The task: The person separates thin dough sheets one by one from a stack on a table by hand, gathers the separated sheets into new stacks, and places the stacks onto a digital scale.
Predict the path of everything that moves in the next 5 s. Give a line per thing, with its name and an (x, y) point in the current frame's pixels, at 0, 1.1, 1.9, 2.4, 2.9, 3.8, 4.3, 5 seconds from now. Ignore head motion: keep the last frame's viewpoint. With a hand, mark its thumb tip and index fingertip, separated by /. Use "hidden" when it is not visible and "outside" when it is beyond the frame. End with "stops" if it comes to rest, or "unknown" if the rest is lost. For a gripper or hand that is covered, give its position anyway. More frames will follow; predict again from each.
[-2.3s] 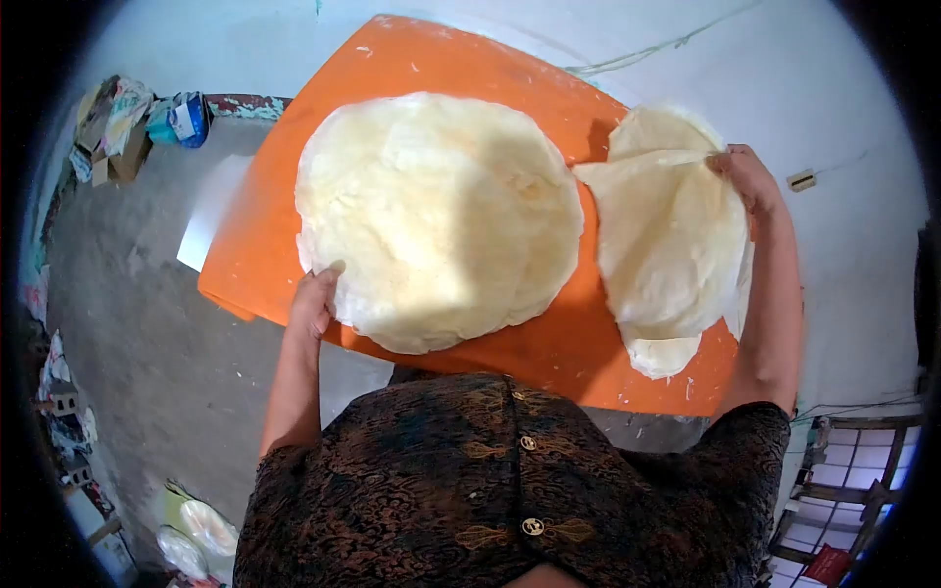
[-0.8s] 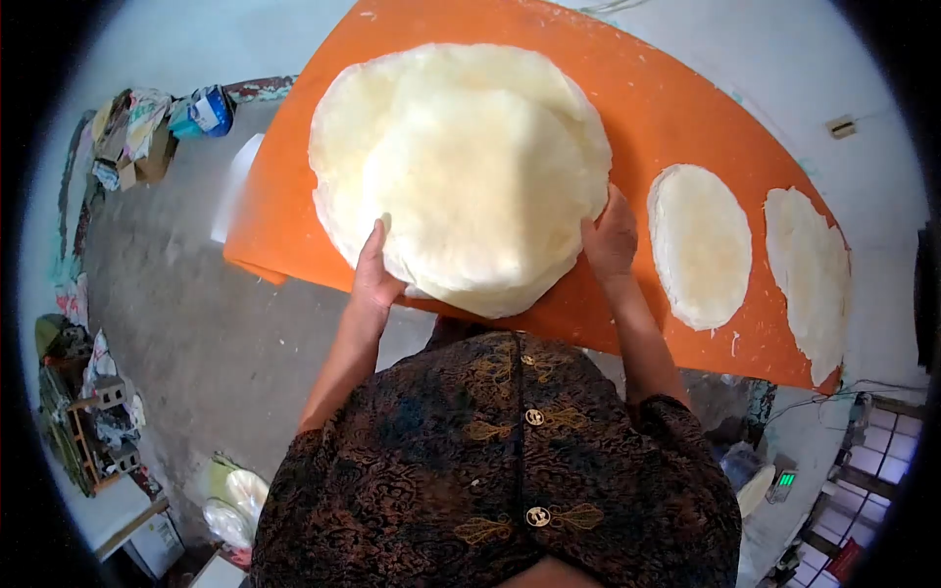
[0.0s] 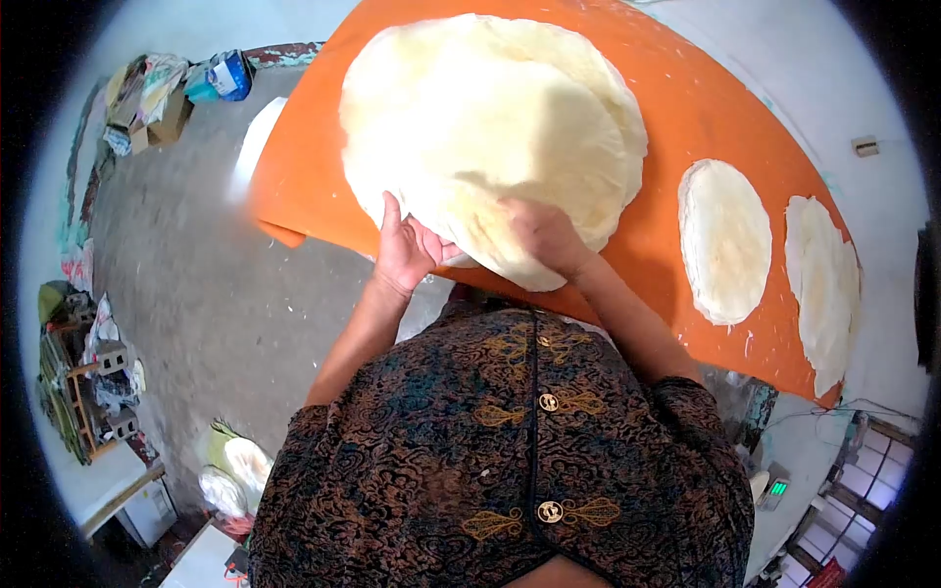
bunch of thin round dough sheets: (493, 169) (502, 56) (547, 111) (513, 148) (507, 155) (554, 153) (527, 157) (541, 151)
left hand: (397, 190)/(452, 184) (454, 203)/(467, 206) (451, 202)/(400, 172) (411, 177)/(427, 182) (422, 177)/(436, 188) (478, 164)/(472, 158) (457, 205)/(458, 209) (440, 175)/(448, 173)
right hand: (510, 226)/(503, 204) (578, 118)/(571, 98) (609, 166)/(602, 150) (525, 210)/(518, 180) (466, 261)/(468, 214) (628, 217)/(606, 204) (598, 230)/(587, 221) (609, 196)/(597, 189)

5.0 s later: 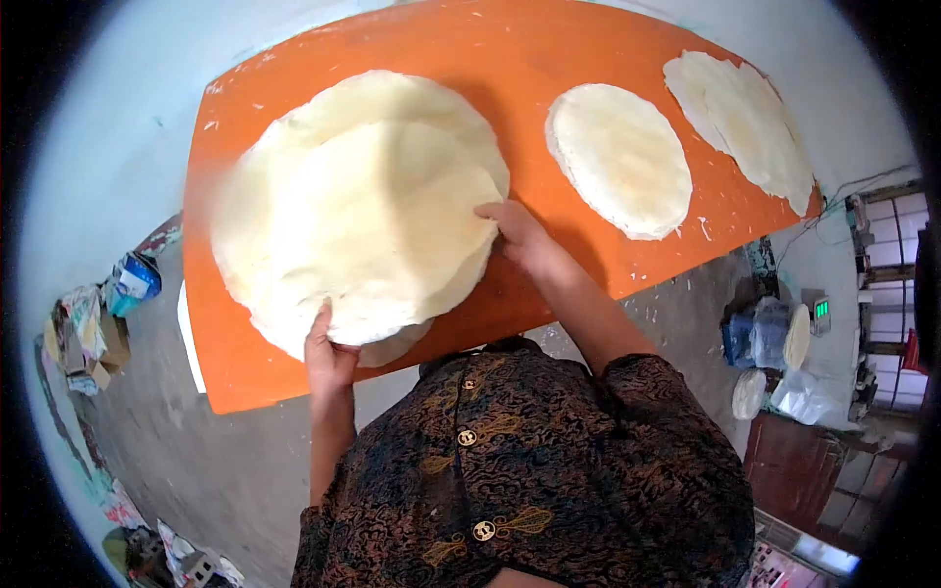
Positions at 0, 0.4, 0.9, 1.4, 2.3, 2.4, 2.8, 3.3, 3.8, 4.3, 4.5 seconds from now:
bunch of thin round dough sheets: (385, 228) (561, 78) (635, 157) (660, 149) (596, 148) stops
bunch of thin round dough sheets: hidden hidden (352, 251) (352, 251) (352, 251) (352, 251) (331, 254) (304, 105) (351, 161) (346, 170) (332, 187)
left hand: (325, 303)/(334, 290) (466, 68)/(464, 64) (591, 174)/(587, 181) (594, 169)/(566, 144) (396, 324)/(390, 326) (343, 366)/(335, 370) (314, 344)/(323, 345) (328, 304)/(340, 301) (349, 253)/(356, 244) (337, 249)/(344, 243) (328, 291)/(334, 286)
right hand: (479, 209)/(467, 208) (666, 63)/(641, 58) (671, 196)/(663, 196) (691, 188)/(701, 174) (472, 269)/(452, 217) (421, 320)/(388, 273) (387, 323)/(358, 310) (297, 147)/(284, 148) (377, 212)/(361, 202) (379, 226)/(363, 206) (369, 187)/(368, 186)

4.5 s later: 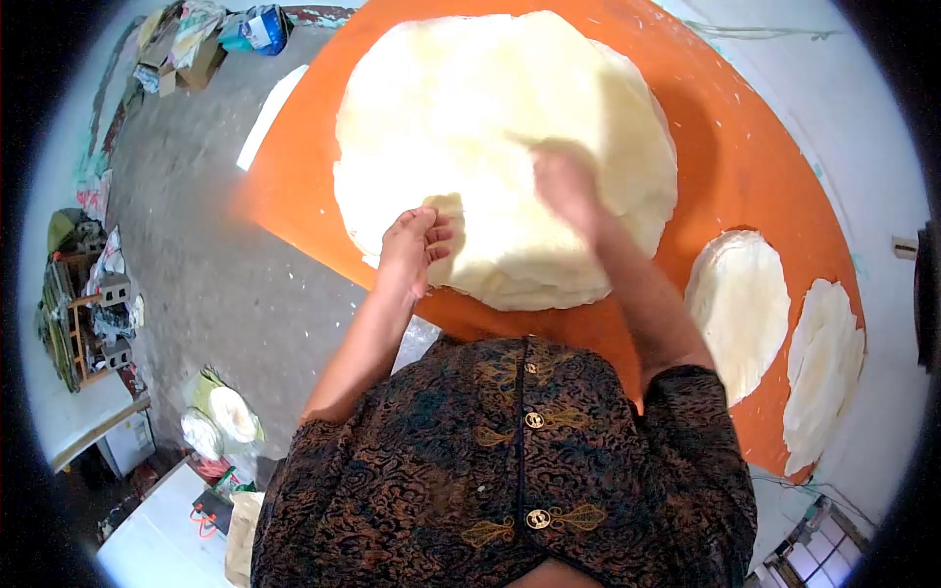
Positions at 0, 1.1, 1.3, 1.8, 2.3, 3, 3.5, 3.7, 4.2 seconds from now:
bunch of thin round dough sheets: (507, 118) (460, 110) (456, 109) (456, 105) (584, 75) (533, 164) (647, 89) (549, 100) (479, 165)
left hand: (432, 212)/(441, 212) (401, 194)/(404, 198) (400, 195)/(400, 199) (388, 182)/(405, 190) (477, 242)/(478, 241) (481, 227)/(492, 235) (385, 247)/(381, 241) (391, 242)/(388, 245) (386, 231)/(400, 237)
right hand: (545, 158)/(544, 155) (441, 186)/(430, 168) (418, 194)/(408, 171) (424, 173)/(425, 163) (587, 141)/(582, 130) (517, 258)/(515, 233) (706, 100)/(703, 88) (552, 163)/(539, 149) (438, 266)/(438, 244)

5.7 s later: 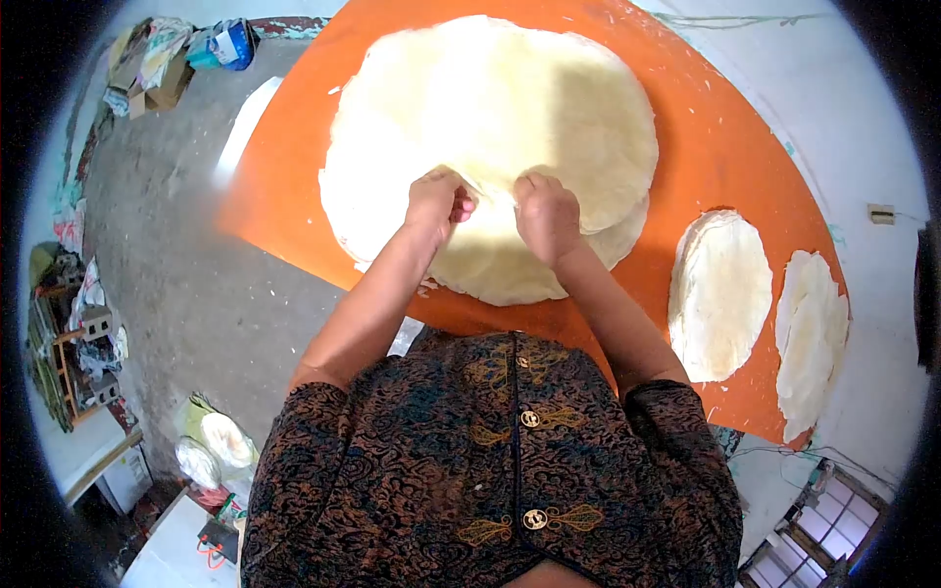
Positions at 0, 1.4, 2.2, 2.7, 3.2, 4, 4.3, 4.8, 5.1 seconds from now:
bunch of thin round dough sheets: (522, 125) (437, 119) (437, 119) (434, 117) stops
left hand: (458, 180)/(465, 182) (373, 195)/(372, 197) (375, 178)/(383, 176) (381, 185)/(368, 195) (379, 182)/(376, 184) (382, 184)/(381, 184) (386, 182)/(382, 180) (385, 182)/(384, 174) (387, 181)/(387, 173)
right hand: (525, 199)/(525, 190) (445, 196)/(436, 189) (422, 207)/(436, 175) (442, 175)/(423, 165) (422, 197)/(430, 186) (424, 171)/(410, 163) (422, 186)/(411, 166) (431, 169)/(409, 152) (420, 190)/(420, 174)

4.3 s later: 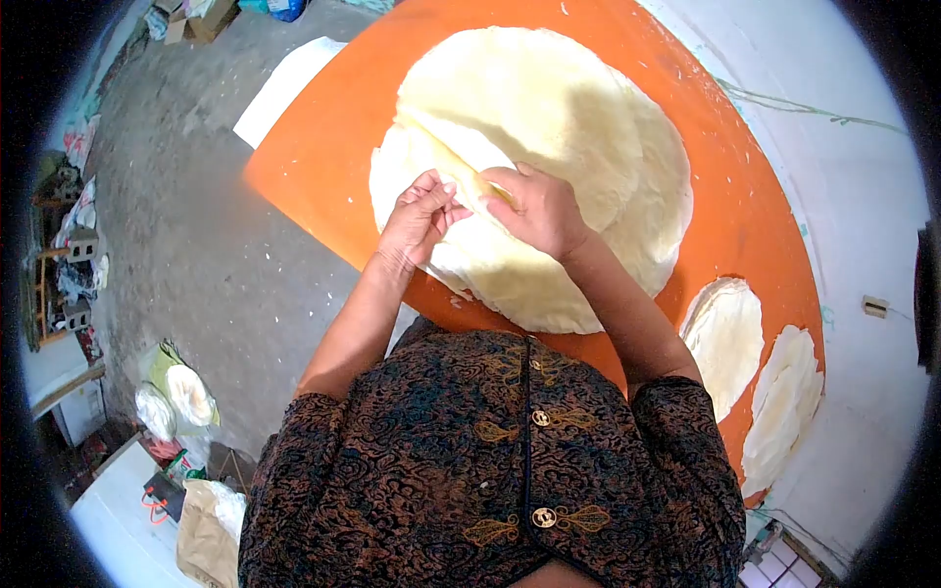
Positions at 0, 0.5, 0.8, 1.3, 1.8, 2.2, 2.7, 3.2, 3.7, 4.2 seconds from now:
bunch of thin round dough sheets: (519, 129) (518, 129) (520, 130) (518, 128) (520, 129) (519, 131) (520, 131) (658, 61) (563, 199) (557, 204)
left hand: (453, 183)/(449, 180) (453, 183)/(453, 174) (455, 182)/(456, 175) (445, 189)/(437, 194) (457, 179)/(452, 181) (463, 172)/(463, 175) (476, 163)/(472, 171) (461, 255)/(459, 252) (469, 261)/(461, 259) (482, 256)/(478, 259)
right hand: (496, 200)/(489, 177) (511, 186)/(495, 163) (493, 203)/(495, 187) (508, 189)/(509, 179) (501, 200)/(505, 190) (510, 188)/(516, 189) (503, 205)/(515, 182) (719, 123)/(715, 97) (585, 280)/(578, 268) (539, 293)/(538, 281)

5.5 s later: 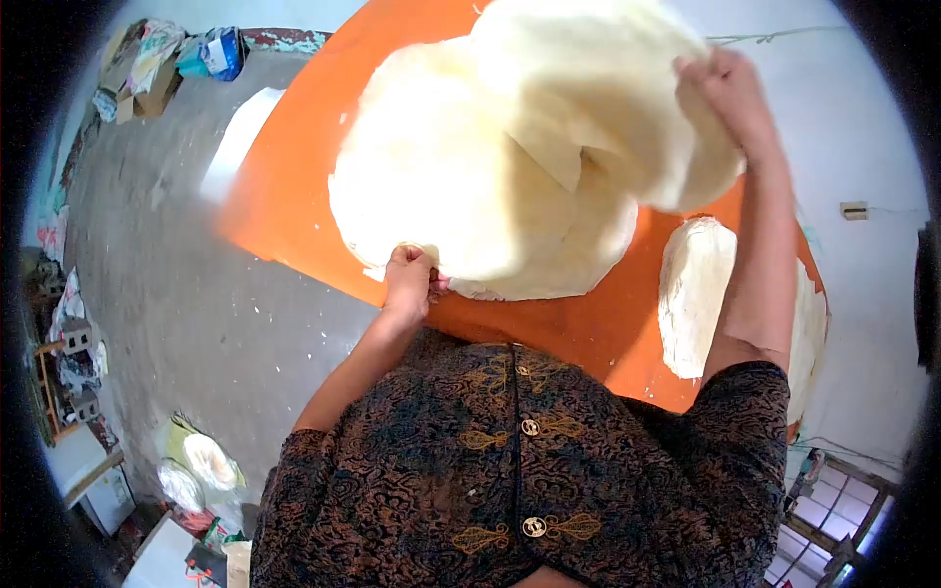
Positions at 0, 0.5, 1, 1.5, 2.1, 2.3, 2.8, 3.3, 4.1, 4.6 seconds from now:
bunch of thin round dough sheets: (606, 91) (587, 145) (574, 139) (696, 70) (475, 189) (467, 190) (471, 188) (464, 189) (525, 34) (477, 109)
left hand: (428, 256)/(423, 254) (397, 197)/(429, 217) (438, 193)/(437, 186) (422, 208)/(418, 214) (414, 281)/(412, 279) (422, 284)/(427, 282) (436, 285)/(439, 286) (494, 319)/(469, 273) (412, 173)/(407, 173) (425, 152)/(424, 157)
right hand: (679, 59)/(685, 67) (653, 151)/(637, 135) (669, 133)/(649, 116) (802, 34)/(796, 35) (473, 270)/(476, 265) (478, 269)/(482, 265) (441, 282)/(445, 270) (440, 263)/(454, 226) (508, 95)/(504, 89) (448, 166)/(456, 160)

